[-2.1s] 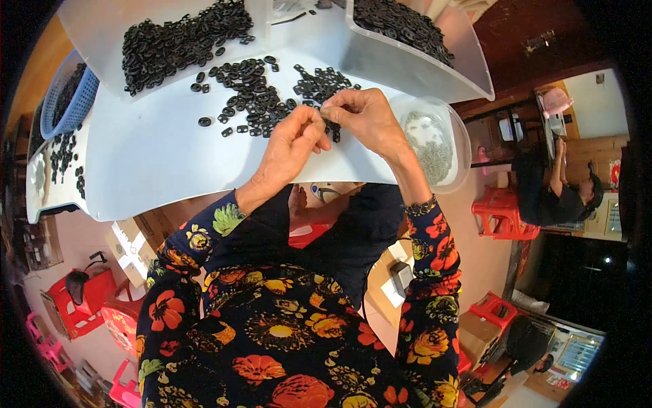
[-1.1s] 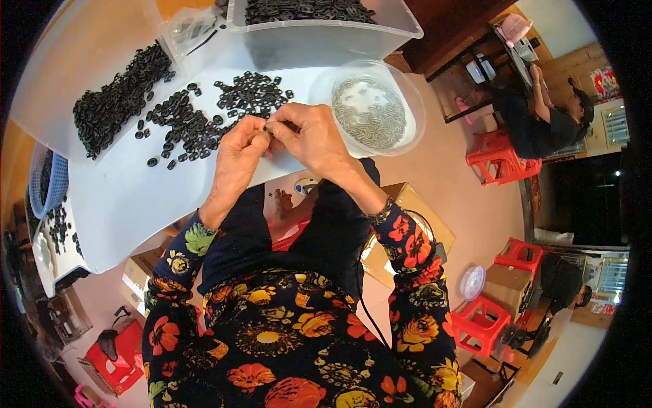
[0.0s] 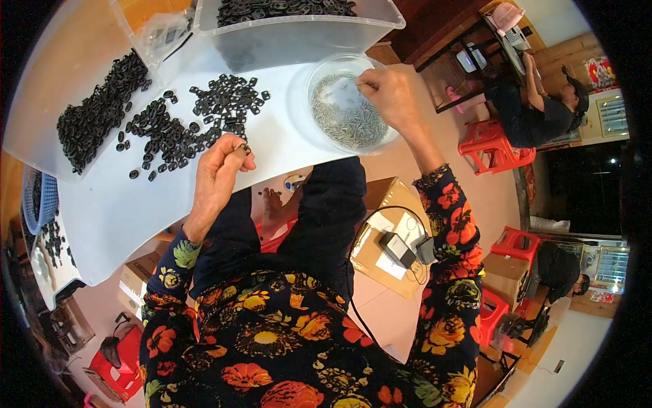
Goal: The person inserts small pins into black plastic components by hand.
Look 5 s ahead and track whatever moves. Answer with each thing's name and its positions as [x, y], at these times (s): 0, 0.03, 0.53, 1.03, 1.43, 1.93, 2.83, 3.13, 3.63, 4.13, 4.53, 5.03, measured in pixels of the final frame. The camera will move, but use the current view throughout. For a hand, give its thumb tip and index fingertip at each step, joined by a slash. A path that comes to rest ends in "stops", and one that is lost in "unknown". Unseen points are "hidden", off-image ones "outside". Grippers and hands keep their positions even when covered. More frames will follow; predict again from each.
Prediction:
right hand: [364, 85]/[361, 82] [362, 85]/[360, 83] [361, 86]/[356, 86] [352, 94]/[358, 92] [353, 89]/[358, 87] [354, 91]/[356, 87] [263, 138]/[258, 136] [264, 141]/[260, 135] [263, 147]/[260, 136] [256, 141]/[256, 141] [252, 130]/[257, 141] [248, 137]/[254, 145]

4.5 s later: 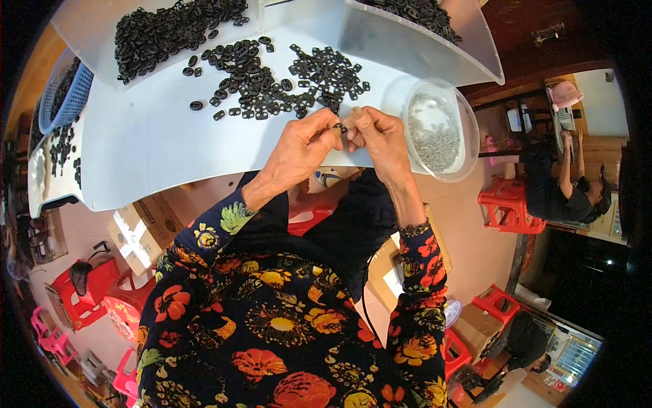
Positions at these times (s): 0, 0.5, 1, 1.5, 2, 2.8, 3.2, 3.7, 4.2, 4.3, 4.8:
black plastic buckle base: [341, 129] [337, 124] [348, 124] [348, 120] [358, 119] [359, 118] [357, 117] [351, 122] stops
black oval plastic cap: hidden hidden hidden [342, 85] [346, 105] [347, 121] [352, 117] [350, 105] [350, 106] [349, 107] [355, 109]
left hand: [331, 134]/[333, 137] [332, 131]/[333, 139] [325, 98]/[328, 89] [338, 84]/[340, 86] [336, 99]/[344, 102] [344, 110]/[347, 123] [346, 114]/[346, 120] [339, 102]/[345, 112] [339, 105]/[341, 112] [337, 105]/[337, 111] [347, 110]/[342, 119]
right hand: [349, 113]/[345, 125] [342, 118]/[342, 127] [353, 122]/[353, 123] [351, 123]/[350, 120] [363, 120]/[358, 115] [366, 119]/[360, 114] [362, 116]/[356, 113] [357, 121]/[357, 113] [351, 121]/[357, 108] [351, 122]/[357, 106] [354, 121]/[360, 103]

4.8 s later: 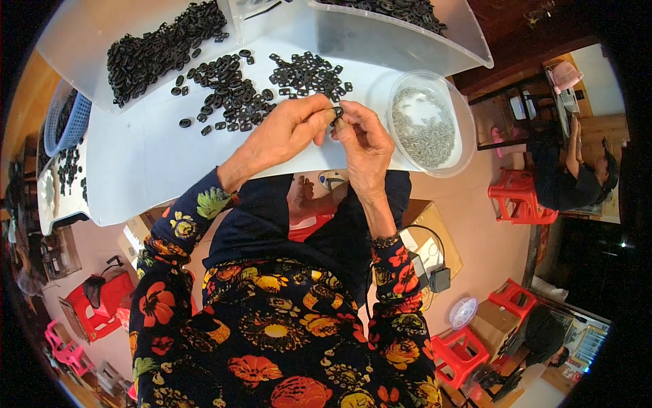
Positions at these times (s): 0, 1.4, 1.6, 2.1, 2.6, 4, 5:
black oval plastic cap: [337, 111] [336, 112] [335, 113] [335, 118] [335, 121] [342, 127] [340, 121]
right hand: [338, 124]/[342, 105] [337, 123]/[342, 105] [333, 127]/[340, 105] [325, 133]/[332, 111] [323, 136]/[331, 112] [328, 131]/[336, 118] [343, 124]/[340, 111]

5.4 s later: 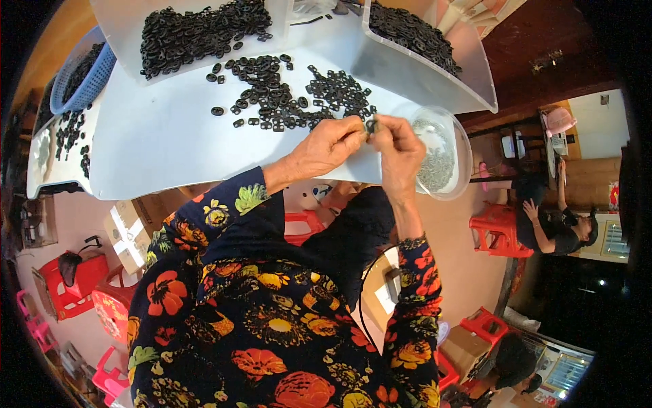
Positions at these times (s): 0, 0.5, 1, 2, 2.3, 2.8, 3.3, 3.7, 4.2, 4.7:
black plastic buckle base: hidden hidden [344, 97] [358, 129] [360, 131] [359, 129] [348, 144] [345, 149] stops
left hand: [363, 137]/[357, 142] [358, 160]/[351, 165] [359, 164]/[353, 167] [350, 118]/[358, 125] [353, 127]/[360, 122] [352, 130]/[358, 131] [343, 140]/[348, 145] [340, 147]/[345, 147] stops
right hand: [382, 125]/[379, 117] [376, 72]/[373, 67] [347, 98]/[342, 89] [367, 130]/[365, 121] [370, 132]/[368, 126] [366, 131]/[365, 128] [448, 135]/[445, 130] [447, 142]/[445, 136] stops

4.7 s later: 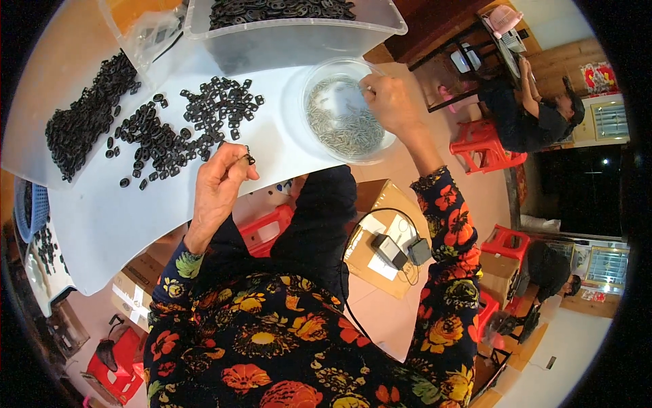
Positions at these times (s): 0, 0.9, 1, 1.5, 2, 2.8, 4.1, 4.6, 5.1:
black plastic buckle base: [250, 159] [252, 159] [252, 158] [253, 158] [251, 156] [251, 151] [248, 147] [242, 144] [249, 149]
small metal pin: hidden hidden hidden hidden [305, 99] [252, 149] hidden hidden hidden
left hand: [243, 161]/[249, 155] [243, 163]/[248, 154] [243, 163]/[248, 154] [243, 163]/[249, 154] [243, 157]/[247, 152] [244, 157]/[247, 155] [245, 155]/[247, 150] [240, 149]/[244, 151] [184, 131]/[190, 119]
right hand: [368, 88]/[365, 86] [352, 93]/[353, 91] [351, 90]/[352, 90] [352, 90]/[354, 90] [313, 107]/[310, 99] [255, 143]/[255, 134] [253, 138]/[254, 142] stops

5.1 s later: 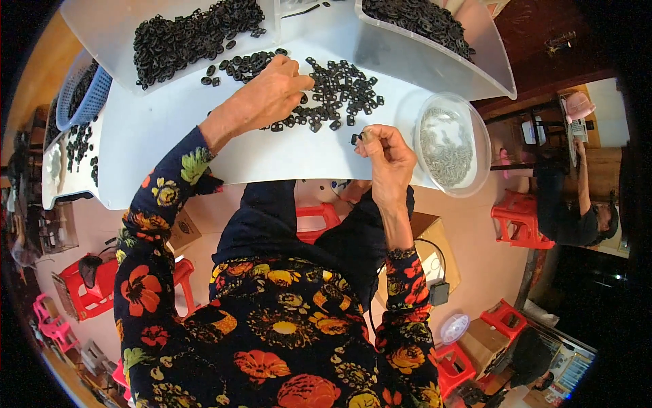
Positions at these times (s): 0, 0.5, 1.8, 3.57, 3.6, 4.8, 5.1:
black oval plastic cap: [303, 98] [309, 90] [362, 127] [363, 128] [363, 129] [364, 138] [364, 139]
left hand: [296, 94]/[306, 86] [311, 98]/[314, 91] [357, 121]/[349, 129] [356, 122]/[347, 135] [356, 123]/[346, 135] [358, 129]/[347, 138] [359, 131]/[347, 141]
right hand: [365, 135]/[364, 132] [363, 137]/[362, 129] [360, 137]/[367, 119] [352, 142]/[362, 121] [350, 142]/[361, 121] [349, 143]/[364, 131] [350, 142]/[363, 132]

